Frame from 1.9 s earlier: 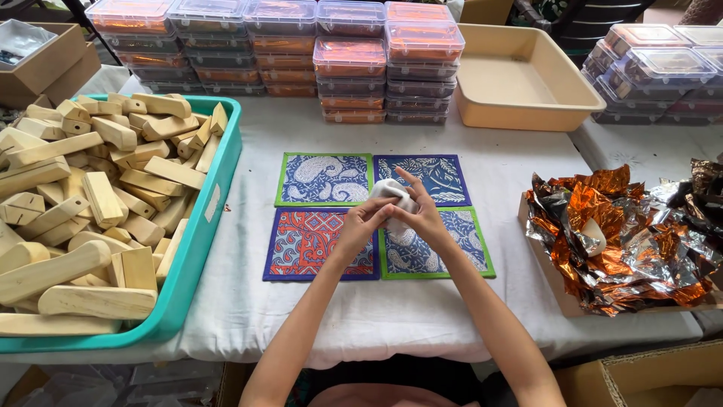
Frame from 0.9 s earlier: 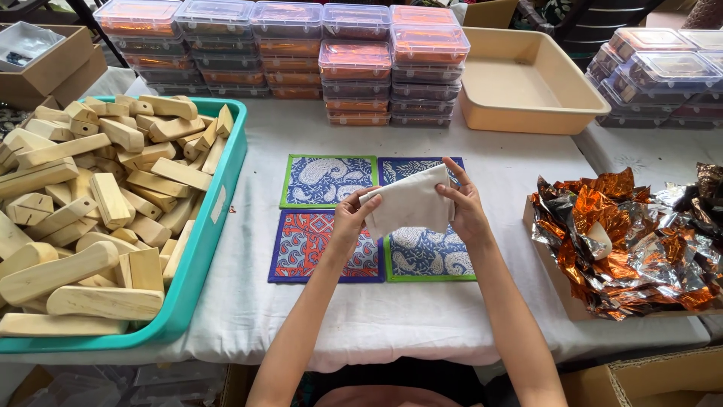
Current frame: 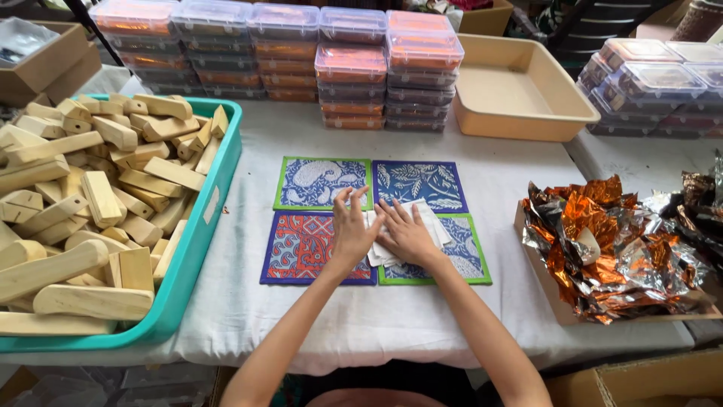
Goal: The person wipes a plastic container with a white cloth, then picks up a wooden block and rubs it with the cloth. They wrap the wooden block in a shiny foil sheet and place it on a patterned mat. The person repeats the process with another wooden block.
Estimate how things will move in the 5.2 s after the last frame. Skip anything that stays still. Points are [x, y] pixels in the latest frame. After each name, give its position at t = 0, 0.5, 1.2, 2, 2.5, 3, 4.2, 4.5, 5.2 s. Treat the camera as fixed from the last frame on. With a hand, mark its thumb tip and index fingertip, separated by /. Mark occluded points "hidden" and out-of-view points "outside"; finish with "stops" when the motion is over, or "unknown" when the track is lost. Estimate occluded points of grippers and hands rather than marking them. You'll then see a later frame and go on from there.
white cloth: [411, 230] [408, 233] [408, 233] [408, 233] [408, 233] [403, 234] [405, 201] [399, 217] [412, 227]
pale wooden block: [175, 173] [175, 173] [179, 175] [181, 189] [182, 191] [183, 167] [384, 208] [384, 212] [398, 194]
pale wooden block: [150, 183] hidden hidden hidden hidden [184, 174] [372, 242] stops
left hand: [381, 214]/[365, 184] [192, 168]/[190, 144] [179, 197]/[171, 158] [168, 193]/[170, 167] [166, 182]/[171, 171] [165, 151]/[169, 138] [381, 197]/[377, 195] [388, 207]/[386, 202] [395, 200]/[388, 196]
right hand: [375, 235]/[378, 204] [376, 235]/[380, 205] [376, 237]/[380, 208] [376, 238]/[381, 208] [376, 238]/[381, 208] [385, 226]/[387, 201] [433, 187]/[418, 191] [406, 197]/[415, 177] [414, 192]/[415, 191]

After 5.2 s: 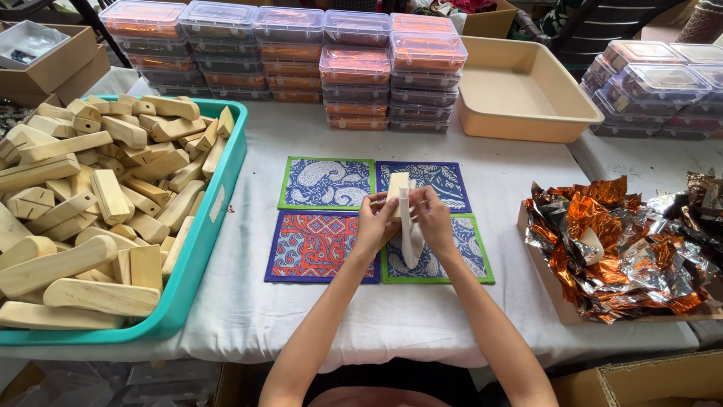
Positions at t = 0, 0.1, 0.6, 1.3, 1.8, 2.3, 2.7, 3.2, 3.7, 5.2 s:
white cloth: [411, 226] [406, 224] [409, 196] [417, 204] [415, 205] [455, 192] [424, 195] [420, 206] [444, 185] [434, 188]
pale wooden block: [398, 192] [390, 188] [407, 210] [407, 204] [400, 192] [445, 223] [428, 206] [403, 195] [443, 213] [438, 222]
left hand: [395, 199]/[388, 196] [390, 198]/[382, 193] [408, 208]/[397, 195] [425, 226]/[409, 187] [407, 203]/[387, 173] [427, 228]/[431, 217] [432, 233]/[418, 188] [407, 210]/[389, 173] [433, 231]/[423, 221] [437, 244]/[439, 211]
right hand: [414, 191]/[415, 191] [403, 198]/[404, 198] [421, 187]/[419, 172] [428, 186]/[417, 183] [420, 188]/[410, 193] [471, 177]/[459, 182] [444, 184]/[425, 184] [422, 188]/[414, 190] [459, 176]/[447, 176] [453, 182]/[436, 182]

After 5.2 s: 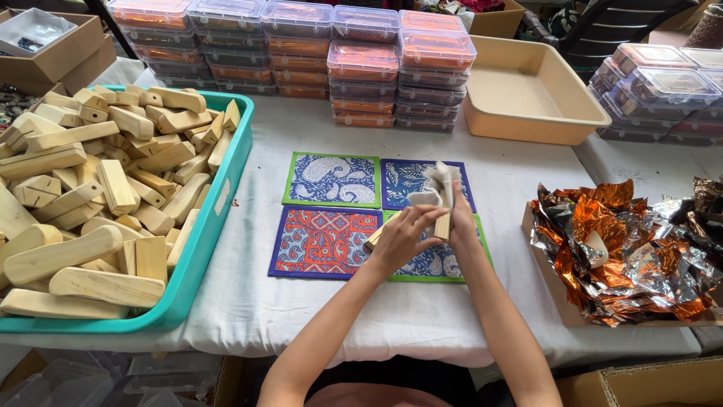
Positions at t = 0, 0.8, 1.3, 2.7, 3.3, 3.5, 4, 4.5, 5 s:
white cloth: [439, 187] [429, 199] [446, 191] [434, 198] [452, 186] [452, 182] [430, 192] [419, 215] [436, 200]
pale wooden block: [443, 222] [415, 191] [429, 198] [423, 211] [446, 217] [449, 216] [434, 210] [412, 192] [437, 209]
left hand: [442, 243]/[445, 210] [419, 213]/[401, 177] [411, 202]/[413, 184] [420, 213]/[407, 205] [439, 239]/[430, 220] [441, 241]/[434, 221] [437, 233]/[420, 188] [421, 211]/[389, 171] [425, 219]/[427, 199]
right hand: [458, 181]/[441, 181] [429, 188]/[422, 191] [455, 178]/[443, 187] [451, 180]/[434, 187] [481, 179]/[454, 176] [483, 179]/[455, 173] [451, 186]/[428, 184] [431, 187]/[416, 189] [452, 182]/[437, 185]

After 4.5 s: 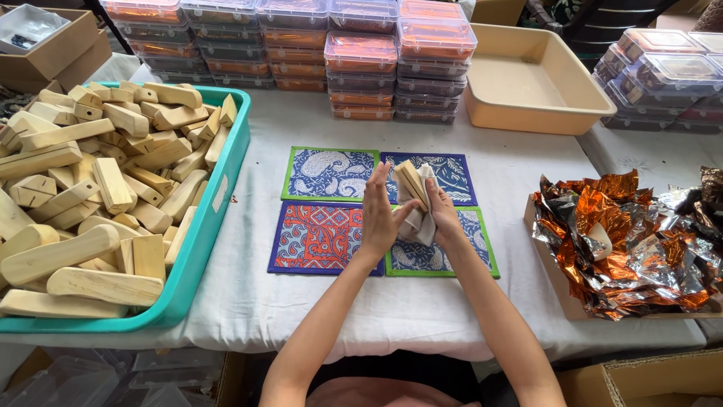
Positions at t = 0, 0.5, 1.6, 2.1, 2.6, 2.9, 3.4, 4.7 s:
white cloth: [419, 208] [436, 193] [409, 187] [425, 178] [443, 189] [437, 179] [415, 203] [414, 206]
pale wooden block: [411, 185] [436, 202] hidden [416, 195] stops
pale wooden block: hidden hidden [394, 213] [380, 190] [433, 199] [438, 202] [395, 180] [400, 195]
left hand: [421, 204]/[387, 164] [425, 212]/[427, 192] [405, 220]/[397, 199] [365, 177]/[364, 168] [427, 208]/[421, 197] [442, 233]/[432, 198] [414, 206]/[378, 161] [421, 214]/[386, 160]
right hand: [430, 180]/[415, 182] [452, 174]/[437, 178] [418, 202]/[413, 182] [439, 177]/[426, 173] [462, 169]/[451, 167] [461, 170]/[442, 166] [421, 185]/[410, 179] [414, 190]/[406, 186]

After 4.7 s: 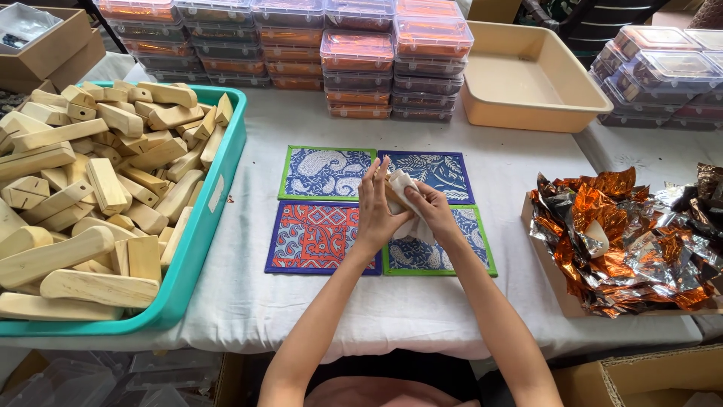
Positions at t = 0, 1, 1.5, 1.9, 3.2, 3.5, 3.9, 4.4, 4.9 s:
white cloth: [411, 203] [412, 197] [417, 204] [431, 189] [411, 200] [442, 182] [430, 176] [410, 195] [411, 178]
pale wooden block: [398, 192] [416, 192] [408, 192] [426, 206] [397, 180] [434, 197] [438, 202] [401, 194] [400, 198]
left hand: [418, 212]/[383, 157] [426, 225]/[397, 168] [410, 206]/[399, 170] [424, 218]/[412, 205] [412, 200]/[378, 156] [422, 211]/[424, 194] [435, 231]/[433, 199] [418, 220]/[406, 171] [420, 222]/[396, 185]
right hand: [411, 187]/[403, 183] [427, 178]/[422, 169] [424, 181]/[413, 185] [450, 170]/[438, 174] [417, 183]/[409, 177] [457, 168]/[447, 168] [453, 173]/[434, 175] [418, 183]/[407, 186] [415, 209]/[409, 180]

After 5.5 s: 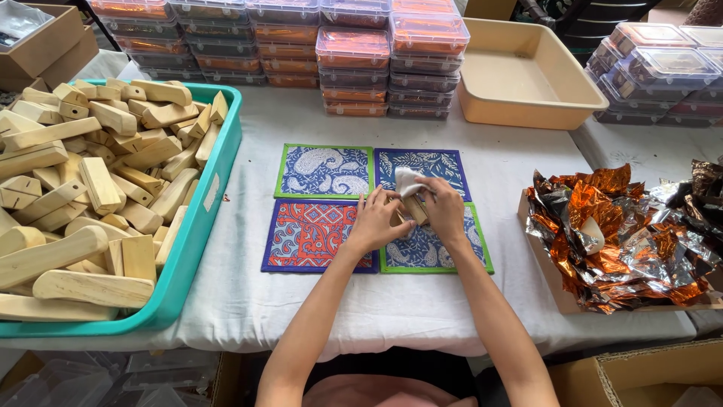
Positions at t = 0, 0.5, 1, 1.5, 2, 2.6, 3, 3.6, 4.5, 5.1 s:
white cloth: [408, 181] [403, 179] [430, 173] [484, 189] [486, 192] [486, 192] [486, 192] [489, 191] [497, 191] [497, 191]
pale wooden block: [415, 209] [415, 209] [415, 209] [415, 209] [404, 200] [410, 187] [408, 189] [399, 204] [400, 197] [398, 197]
pale wooden block: [394, 215] [384, 201] [382, 191] [373, 192] [375, 192] [400, 196] [399, 193] [398, 202] stops
left hand: [413, 229]/[401, 210] [393, 212]/[384, 186] [383, 197]/[380, 190] [385, 204]/[371, 186] [375, 204]/[369, 184] [408, 202]/[396, 177] [411, 210]/[400, 180] [397, 217]/[399, 194] [391, 213]/[386, 189] [390, 212]/[386, 191]
right hand: [419, 190]/[414, 178] [403, 202]/[396, 190] [446, 177]/[445, 162] [446, 189]/[458, 177] [397, 209]/[403, 182] [414, 184]/[418, 164] [425, 177]/[420, 164] [448, 187]/[466, 179] [404, 208]/[403, 189] [407, 216]/[404, 189]

